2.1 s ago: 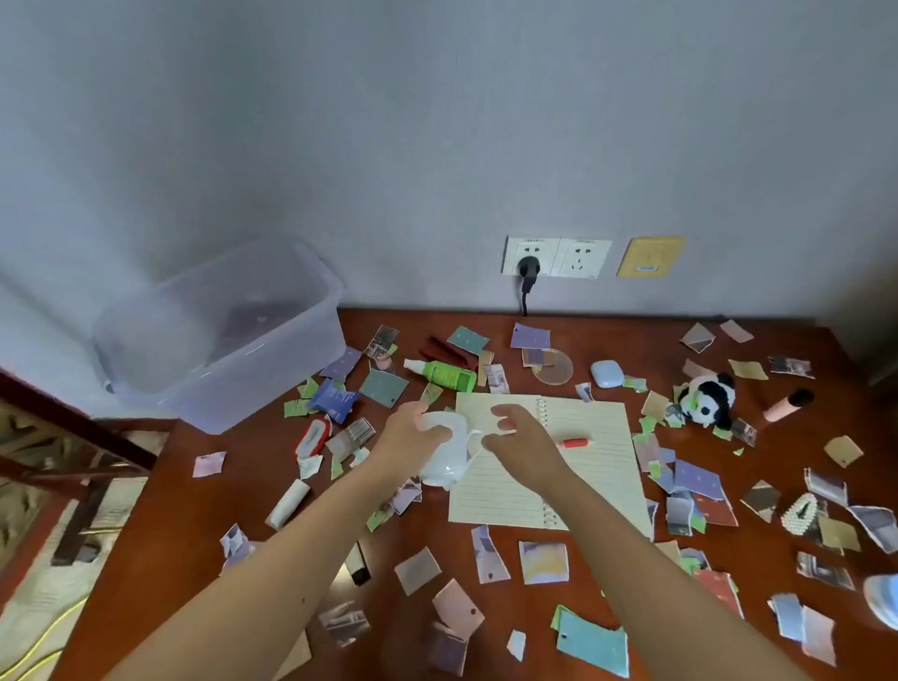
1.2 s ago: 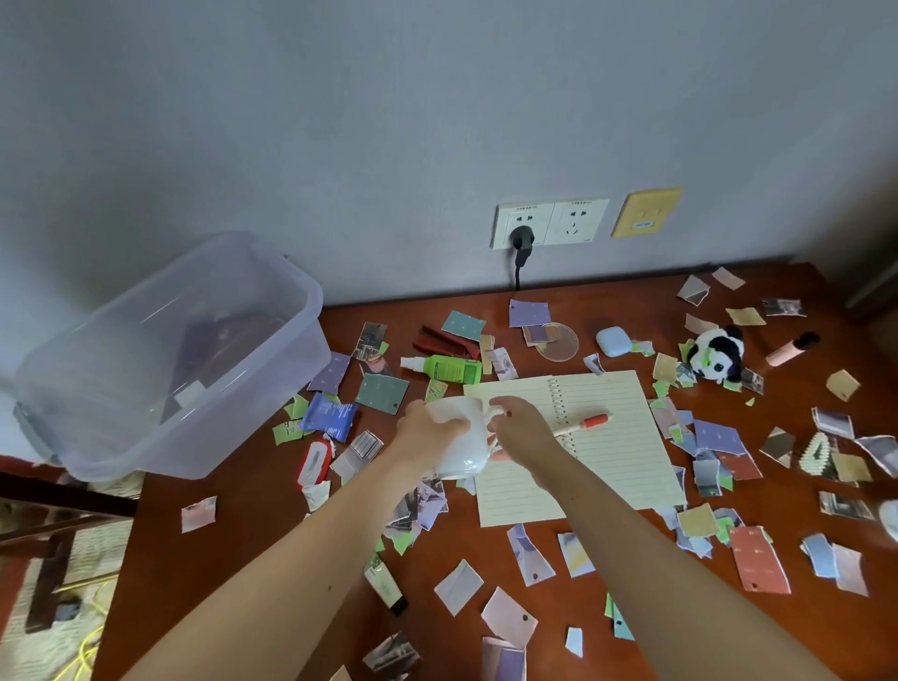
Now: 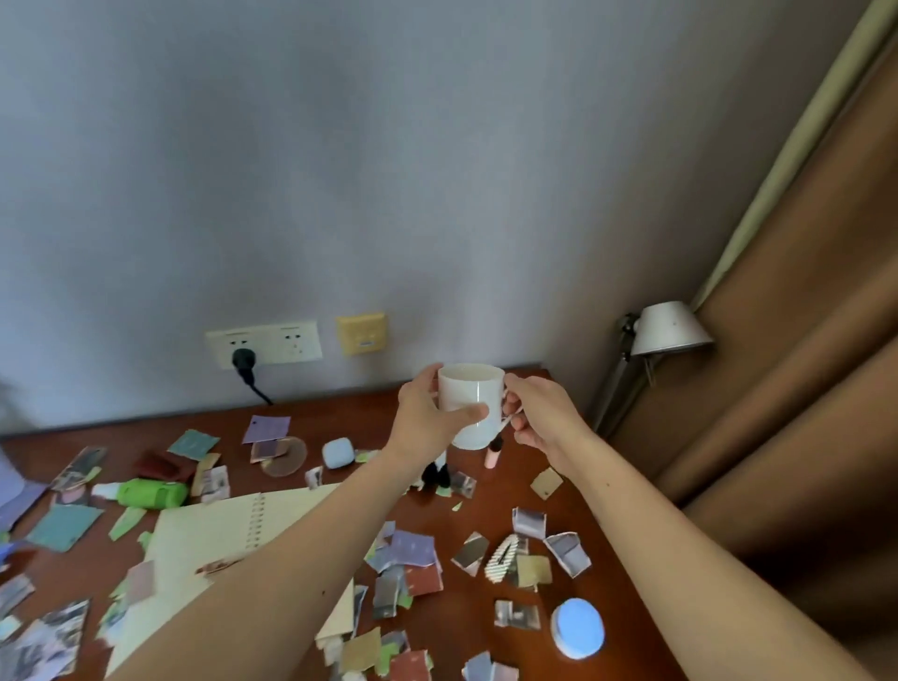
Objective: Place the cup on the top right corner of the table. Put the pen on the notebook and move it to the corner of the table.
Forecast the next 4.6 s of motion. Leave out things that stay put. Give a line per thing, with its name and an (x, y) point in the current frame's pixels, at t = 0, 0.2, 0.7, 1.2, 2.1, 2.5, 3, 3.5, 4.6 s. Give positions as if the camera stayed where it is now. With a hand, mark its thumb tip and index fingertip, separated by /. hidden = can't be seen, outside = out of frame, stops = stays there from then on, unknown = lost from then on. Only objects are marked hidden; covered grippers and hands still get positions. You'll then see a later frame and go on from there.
white ceramic mug: (471, 404) (513, 372) (533, 341) (536, 359) (538, 370) stops
red decorated pen: (224, 564) (224, 564) (224, 564) (224, 564) (224, 564) (224, 564) (224, 564) (224, 564) (230, 547)
left hand: (486, 411)/(455, 377) (538, 373)/(497, 344) (523, 364)/(526, 323) (518, 376)/(532, 341) (521, 387)/(521, 354) (514, 392)/(508, 371) (445, 429)/(442, 405) (299, 501)/(297, 471) (173, 554)/(185, 533)
right hand: (506, 379)/(501, 399) (548, 347)/(540, 361) (563, 329)/(558, 336) (562, 354)/(558, 363) (556, 376)/(561, 376) (551, 394)/(552, 386) (495, 416)/(492, 407) (346, 480)/(344, 466) (236, 541)/(237, 536)

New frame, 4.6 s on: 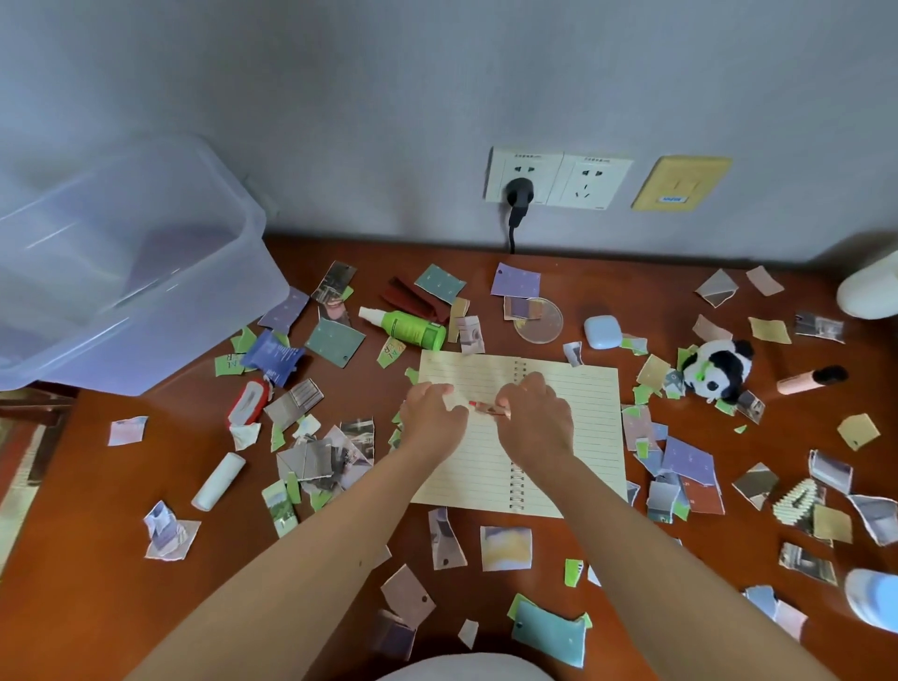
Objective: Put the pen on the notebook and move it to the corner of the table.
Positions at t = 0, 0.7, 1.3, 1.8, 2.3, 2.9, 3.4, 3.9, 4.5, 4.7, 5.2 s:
red decorated pen: (497, 410) (501, 410) (549, 431) (624, 395) (613, 422) (627, 416) (629, 389) (590, 342) (360, 282) (291, 262) (261, 262)
spiral notebook: (519, 435) (522, 438) (567, 451) (576, 435) (576, 438) (604, 432) (631, 412) (546, 420) (230, 331) (138, 309) (118, 301)
left hand: (454, 407)/(451, 384) (421, 386)/(430, 381) (526, 377)/(537, 385) (571, 429)/(567, 412) (581, 442)/(534, 438) (591, 395)/(573, 417) (630, 373)/(610, 406) (462, 374)/(481, 399) (161, 300)/(160, 303) (55, 279)/(60, 282) (36, 281)/(35, 279)
right hand: (503, 407)/(499, 399) (490, 405)/(477, 384) (543, 383)/(529, 392) (626, 410)/(622, 423) (645, 448)/(623, 427) (653, 454)/(627, 427) (661, 428)/(648, 414) (594, 386)/(595, 398) (278, 301)/(288, 304) (187, 280)/(202, 284) (173, 286)/(172, 292)

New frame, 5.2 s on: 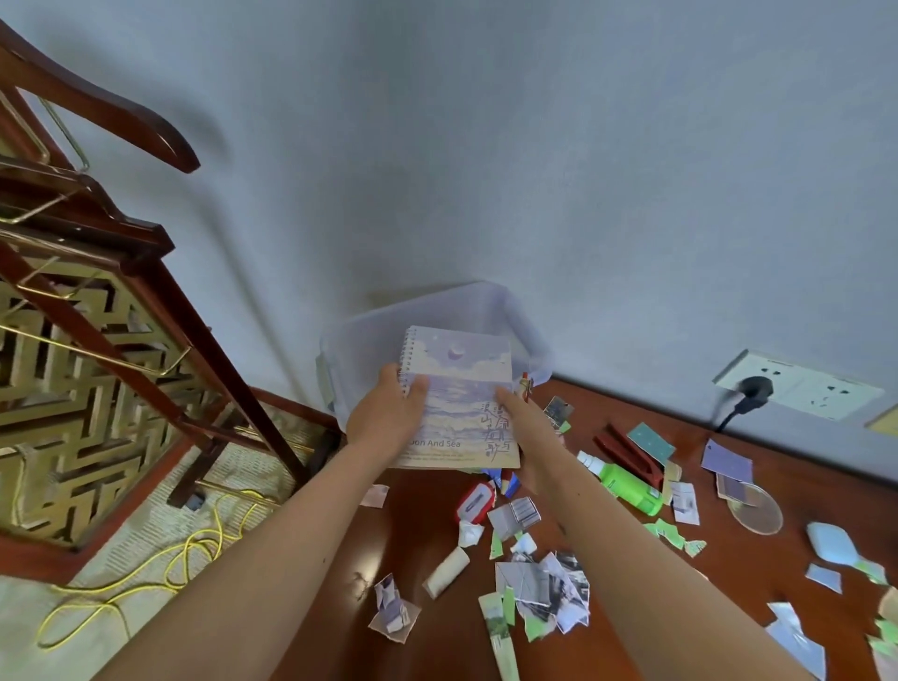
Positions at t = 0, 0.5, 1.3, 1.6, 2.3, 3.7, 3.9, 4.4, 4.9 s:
red decorated pen: (526, 388) (548, 407) (638, 490) (645, 450) (490, 313) (459, 380) (461, 376) (450, 350) (426, 365)
spiral notebook: (456, 397) (481, 430) (578, 550) (573, 499) (424, 320) (435, 372) (434, 372) (428, 375) (428, 375)
translucent plastic box: (414, 358) (427, 399) (474, 495) (492, 494) stops
left hand: (421, 370)/(400, 364) (446, 405)/(427, 409) (528, 520)/(495, 515) (513, 463)/(504, 451) (395, 318)/(377, 294) (408, 383)/(405, 357) (408, 381)/(405, 355) (442, 339)/(439, 338) (415, 368)/(416, 369)
right hand: (493, 396)/(485, 399) (520, 417)/(512, 421) (616, 525)/(602, 522) (619, 478)/(610, 473) (476, 325)/(477, 312) (461, 386)/(459, 393) (462, 384)/(461, 392) (436, 331)/(435, 334) (445, 347)/(442, 351)

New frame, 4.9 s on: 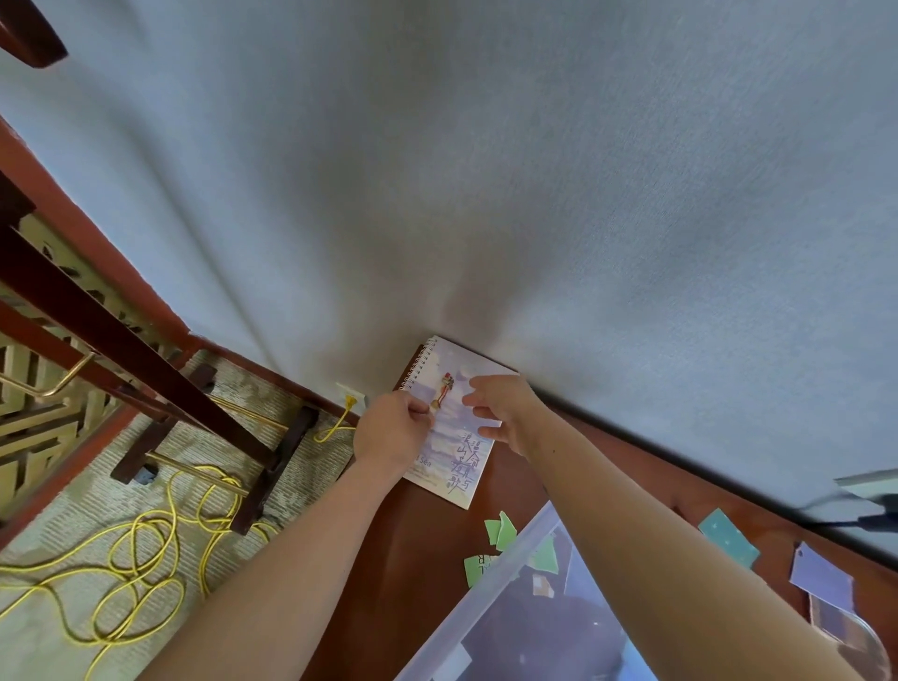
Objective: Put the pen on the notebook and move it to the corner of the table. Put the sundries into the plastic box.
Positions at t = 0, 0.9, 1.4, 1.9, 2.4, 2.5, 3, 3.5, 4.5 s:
red decorated pen: (439, 396) (446, 393) (441, 425) stops
left hand: (427, 410)/(428, 408) (444, 394)/(443, 385) (551, 514)/(567, 498) outside outside outside outside outside outside
right hand: (473, 390)/(466, 389) (483, 380)/(475, 359) (634, 486)/(618, 456) outside outside outside outside outside outside

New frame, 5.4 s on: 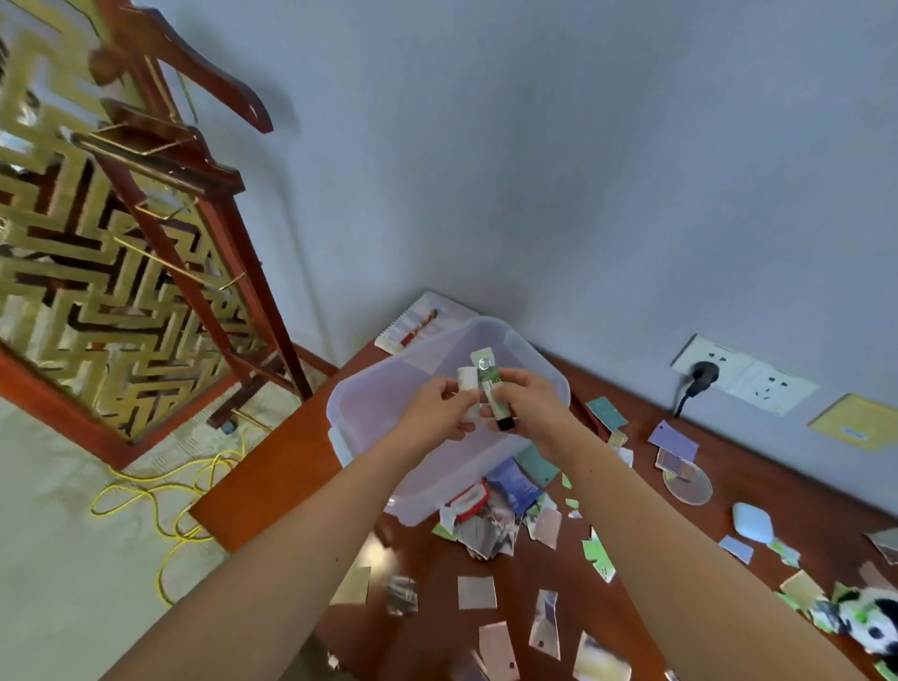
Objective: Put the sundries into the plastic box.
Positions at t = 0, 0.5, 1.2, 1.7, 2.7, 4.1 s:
red and white correction tape: (467, 503) (467, 503) (467, 503) (467, 503) (486, 497) (507, 482)
blue packet: (514, 486) (514, 486) (514, 486) (514, 486) (510, 476) (543, 491)
left hand: (476, 389)/(473, 391) (461, 402)/(462, 406) (460, 409)/(467, 398) (478, 385)/(487, 378) (491, 512)/(495, 497) (516, 477)/(510, 458)
right hand: (497, 396)/(484, 381) (491, 396)/(485, 390) (485, 394)/(485, 400) (532, 364)/(517, 354) (516, 492)/(515, 461) (559, 478)/(544, 470)

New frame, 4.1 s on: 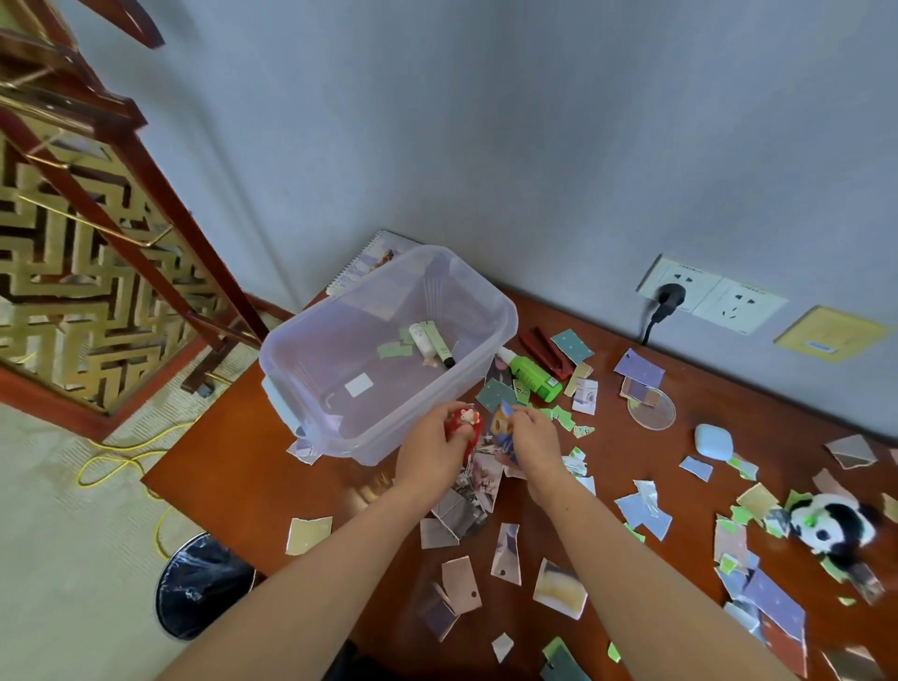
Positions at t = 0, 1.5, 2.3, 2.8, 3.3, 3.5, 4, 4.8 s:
red and white correction tape: (464, 425) (395, 358) (384, 371) stops
blue packet: (504, 431) (394, 335) (396, 361) stops
left hand: (470, 420)/(464, 401) (388, 344)/(396, 345) (423, 316)/(434, 300) (525, 383)/(534, 367) (518, 374)/(520, 365) (513, 369)/(516, 363) (519, 380)/(523, 359) (534, 344)/(521, 352)
right hand: (516, 418)/(503, 411) (382, 329)/(398, 331) (476, 304)/(466, 286) (576, 379)/(567, 363) (556, 369)/(549, 352) (545, 373)/(545, 354) (533, 380)/(541, 362) (563, 359)/(557, 345)

